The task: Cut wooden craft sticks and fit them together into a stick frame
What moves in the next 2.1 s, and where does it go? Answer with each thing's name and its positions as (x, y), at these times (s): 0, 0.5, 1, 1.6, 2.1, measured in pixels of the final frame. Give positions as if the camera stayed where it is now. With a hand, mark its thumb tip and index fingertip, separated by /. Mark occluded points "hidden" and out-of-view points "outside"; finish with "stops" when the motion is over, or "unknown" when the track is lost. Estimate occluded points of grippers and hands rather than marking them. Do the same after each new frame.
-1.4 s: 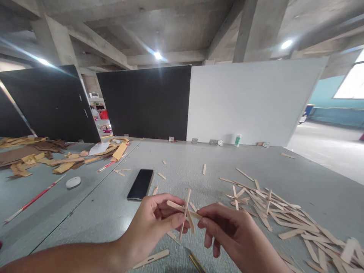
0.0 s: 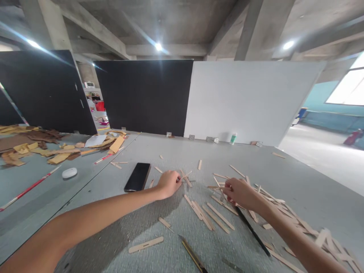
three-stick wooden cross frame: (185, 177) (176, 179) (184, 227) (184, 239) (183, 237)
three-stick wooden cross frame: (222, 189) (205, 183) stops
left hand: (184, 182)/(183, 175) (172, 186)/(172, 180) (179, 244)/(175, 243) (177, 247)/(180, 240) (177, 239)/(178, 240)
right hand: (218, 194)/(218, 190) (200, 188)/(201, 183) (188, 232)/(186, 243) (189, 237)/(184, 248) (190, 232)/(186, 237)

